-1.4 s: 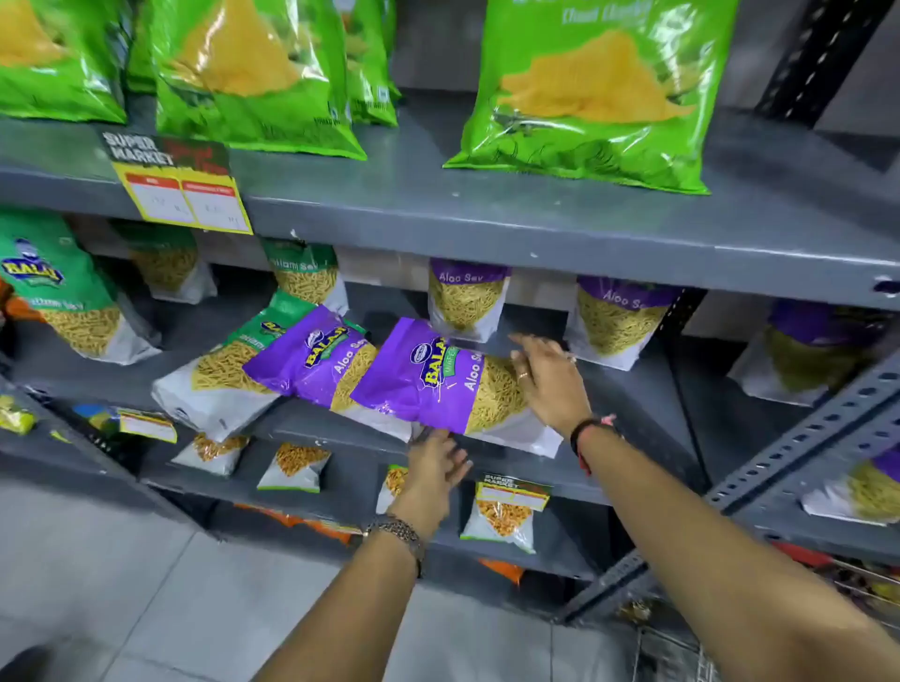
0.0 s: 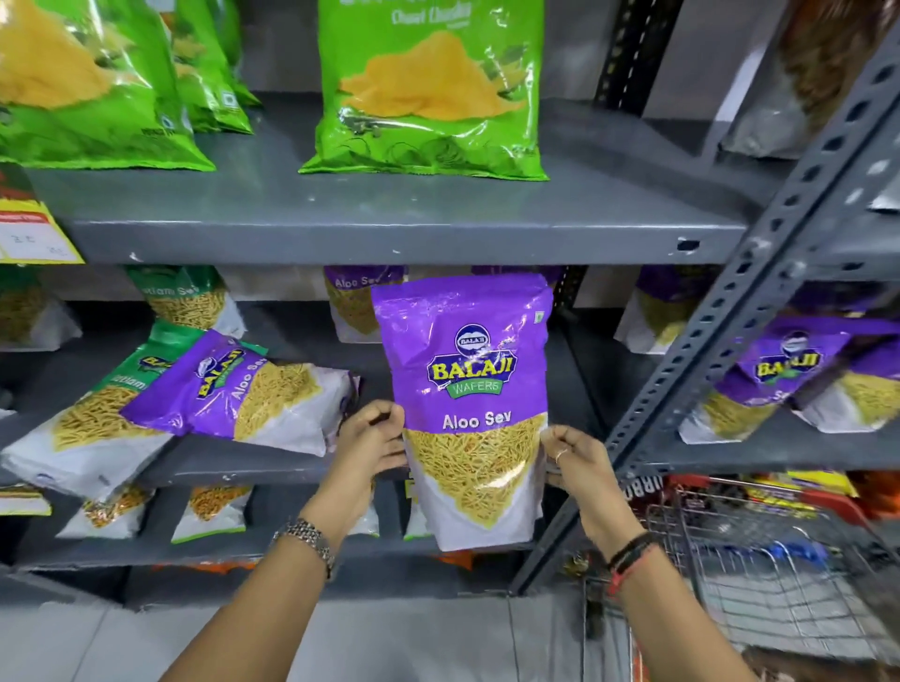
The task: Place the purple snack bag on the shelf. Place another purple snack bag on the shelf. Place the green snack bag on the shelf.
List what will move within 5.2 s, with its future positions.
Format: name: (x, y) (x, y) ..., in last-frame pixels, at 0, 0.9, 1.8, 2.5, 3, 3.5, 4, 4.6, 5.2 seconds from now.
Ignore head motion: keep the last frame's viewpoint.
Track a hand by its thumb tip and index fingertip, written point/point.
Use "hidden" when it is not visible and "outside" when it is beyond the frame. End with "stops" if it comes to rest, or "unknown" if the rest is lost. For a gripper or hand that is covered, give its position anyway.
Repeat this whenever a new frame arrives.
purple Aloo Sev snack bag: (471, 411) (538, 362) stops
purple Aloo Sev snack bag: (242, 398) (242, 398) (252, 395) (317, 393) (383, 360) (379, 350) stops
green Ratlami Sev snack bag: (101, 411) (101, 411) (101, 411) (101, 411) (101, 411) (101, 411) (112, 405) (84, 410) (79, 386)
left hand: (407, 413)/(409, 414) (356, 356)/(365, 347) (249, 434)/(260, 436) (257, 411)/(251, 423) (327, 362)/(325, 364) (260, 357)/(268, 348) (87, 390)/(94, 398) (55, 430)/(75, 452) (67, 401)/(73, 419)
right hand: (544, 437)/(533, 446) (509, 422)/(505, 417) (293, 363)/(304, 372) (401, 418)/(388, 426) (438, 376)/(429, 383) (384, 443)/(373, 437) (185, 415)/(195, 422) (207, 435)/(199, 432) (206, 400)/(195, 410)

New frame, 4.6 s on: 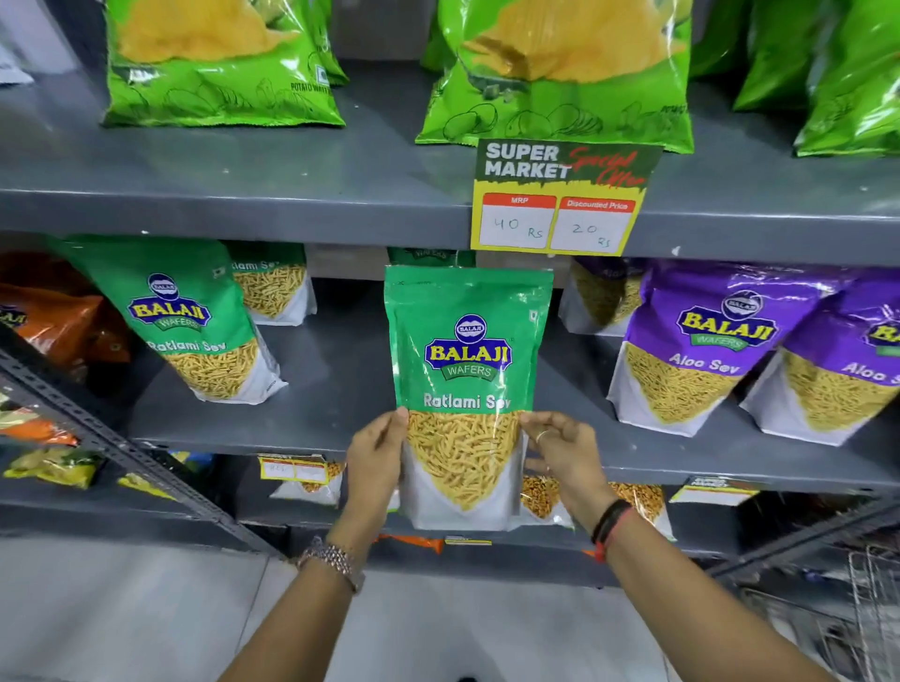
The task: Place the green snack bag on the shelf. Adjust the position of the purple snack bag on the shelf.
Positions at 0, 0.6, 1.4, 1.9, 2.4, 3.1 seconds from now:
purple Aloo Sev snack bag: (700, 352) (700, 352) (700, 352) (700, 352) (700, 352) (657, 344)
green Ratlami Sev snack bag: (465, 397) (476, 373) (451, 335) (426, 333) stops
left hand: (403, 411)/(417, 433) (415, 383)/(430, 403) (441, 402)/(417, 370) (417, 398)/(388, 365) (611, 419)/(578, 382) (615, 395)/(588, 376)
right hand: (527, 425)/(518, 422) (531, 390)/(533, 401) (474, 402)/(483, 377) (485, 402)/(497, 378) (692, 428)/(726, 404) (653, 403)/(667, 377)

